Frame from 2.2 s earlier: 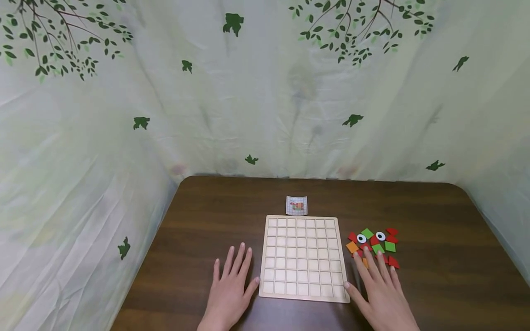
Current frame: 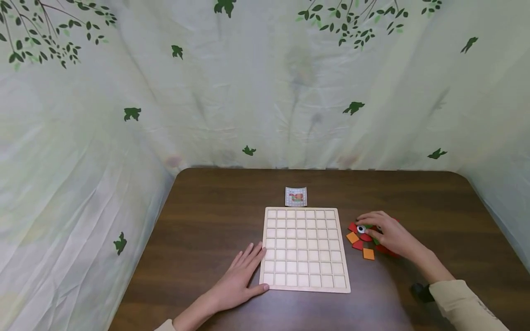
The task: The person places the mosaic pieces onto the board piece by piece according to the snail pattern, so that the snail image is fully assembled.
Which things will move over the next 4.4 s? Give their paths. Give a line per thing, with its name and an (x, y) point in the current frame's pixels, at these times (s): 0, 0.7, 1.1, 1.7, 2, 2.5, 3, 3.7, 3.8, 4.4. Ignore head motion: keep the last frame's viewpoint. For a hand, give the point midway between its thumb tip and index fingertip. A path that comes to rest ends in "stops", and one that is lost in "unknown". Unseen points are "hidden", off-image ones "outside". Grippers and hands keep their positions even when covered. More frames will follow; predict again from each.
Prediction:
white eye tile: (361, 229) (358, 227) (357, 226) (342, 221) (328, 222) (302, 225) (285, 220) (281, 223) stops
right hand: (353, 228) (351, 228) (349, 227) (333, 222) (320, 221) (295, 225) (278, 221) (274, 222) (274, 222) (284, 221)

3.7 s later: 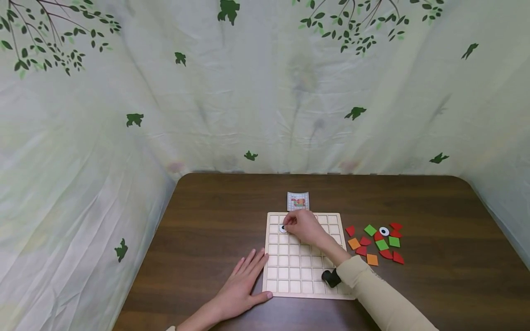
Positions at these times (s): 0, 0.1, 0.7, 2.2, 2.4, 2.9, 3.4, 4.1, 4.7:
white eye tile: (384, 232) (384, 232) (384, 232) (384, 232) (385, 231) (384, 231) (385, 231) (359, 224) (322, 222)
right hand: (276, 227) (277, 227) (286, 226) (371, 228) (374, 229) (374, 233) (374, 232) (351, 225) (314, 222)

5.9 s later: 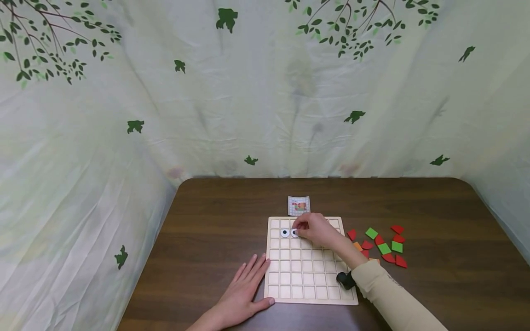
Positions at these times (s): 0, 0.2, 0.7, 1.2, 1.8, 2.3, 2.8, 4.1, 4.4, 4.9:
red quarter-circle tile: (352, 234) (352, 234) (352, 234) (352, 234) (352, 234) (352, 234) (352, 236) (315, 239) (303, 242) (295, 243)
right hand: (287, 231) (287, 232) (298, 230) (328, 231) (343, 234) (343, 237) (343, 237) (307, 240) (295, 242) (286, 241)

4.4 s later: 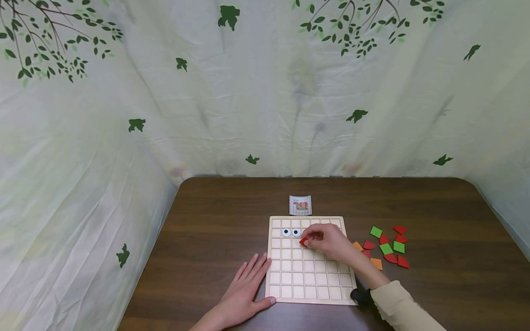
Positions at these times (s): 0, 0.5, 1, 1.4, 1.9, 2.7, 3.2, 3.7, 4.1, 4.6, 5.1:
orange square tile: (358, 246) (358, 246) (358, 246) (358, 246) (358, 246) (358, 246) (358, 246) (357, 248) (354, 244) (335, 242) (322, 241)
right hand: (296, 241) (287, 240) (286, 242) (288, 243) (295, 243) (336, 248) (347, 247) (348, 249) (344, 244) (327, 242) (313, 241)

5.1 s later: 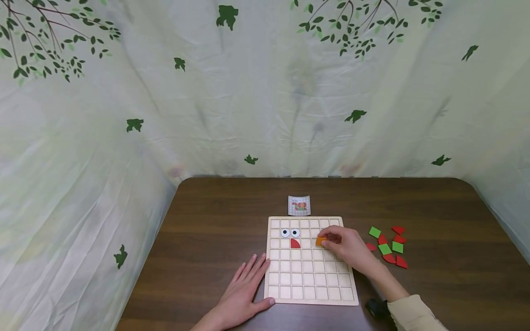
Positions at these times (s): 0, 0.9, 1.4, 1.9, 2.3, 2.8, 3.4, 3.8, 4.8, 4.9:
green square tile: (374, 233) (374, 233) (374, 233) (374, 233) (374, 233) (374, 232) (369, 230) (352, 235) (323, 259) (321, 261)
right hand: (312, 241) (307, 243) (319, 242) (348, 235) (362, 232) (362, 233) (359, 231) (342, 235) (314, 257) (313, 260)

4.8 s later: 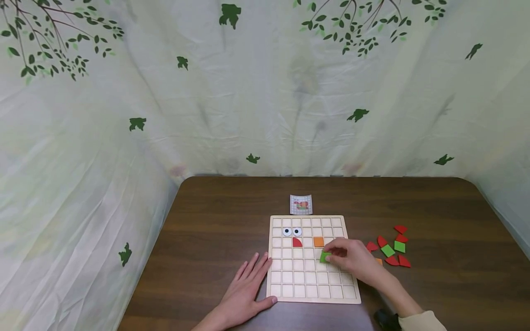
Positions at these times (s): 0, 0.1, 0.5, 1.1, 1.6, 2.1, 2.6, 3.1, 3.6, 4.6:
right hand: (316, 256) (315, 259) (311, 262) (318, 263) (340, 261) (359, 250) (364, 247) (367, 246) (367, 247) (361, 249)

